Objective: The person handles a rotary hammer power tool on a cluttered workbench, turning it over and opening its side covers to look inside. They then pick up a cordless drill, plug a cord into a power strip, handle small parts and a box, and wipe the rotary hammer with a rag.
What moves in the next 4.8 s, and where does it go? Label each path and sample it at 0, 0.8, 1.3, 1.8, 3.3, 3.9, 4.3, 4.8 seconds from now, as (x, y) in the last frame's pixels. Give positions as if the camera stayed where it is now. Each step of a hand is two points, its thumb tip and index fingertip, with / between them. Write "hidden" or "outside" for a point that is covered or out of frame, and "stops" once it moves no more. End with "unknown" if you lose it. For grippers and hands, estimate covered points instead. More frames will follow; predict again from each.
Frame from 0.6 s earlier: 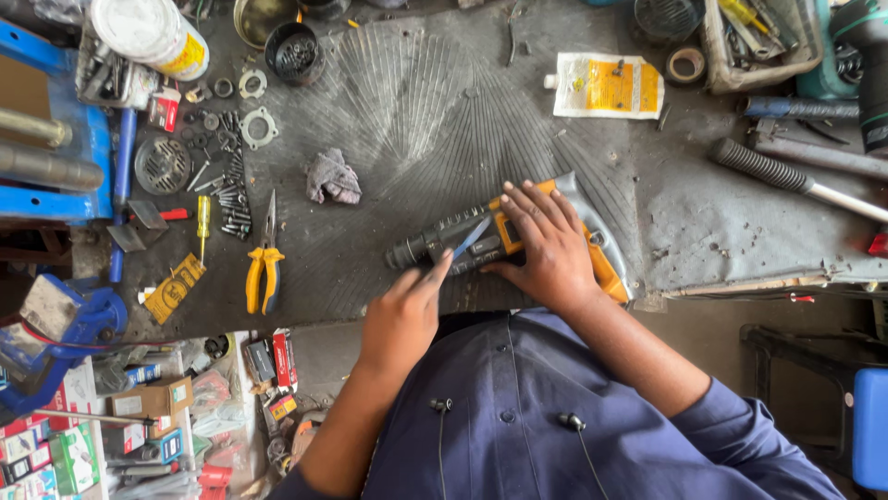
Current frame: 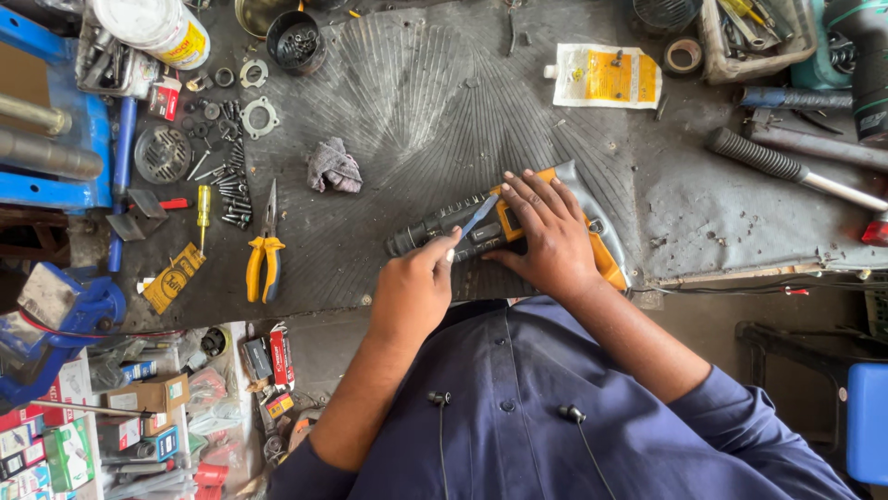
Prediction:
blue toothbrush: (475, 218) (463, 242) (452, 237) (466, 232) (268, 24) (260, 18) (270, 22) (258, 12)
yellow and grey rotary hammer: (511, 222) (508, 206) (507, 205) (505, 205) (512, 218) stops
left hand: (445, 256)/(454, 234) (439, 258)/(433, 253) (429, 252)/(422, 250) (438, 246)/(429, 245) (244, 31)/(249, 35) (247, 23)/(251, 26) (257, 36)/(257, 37) (242, 20)/(247, 24)
right hand: (491, 256)/(505, 187) (487, 246)/(501, 168) (484, 243)/(502, 165) (487, 245)/(501, 167) (502, 257)/(519, 184) stops

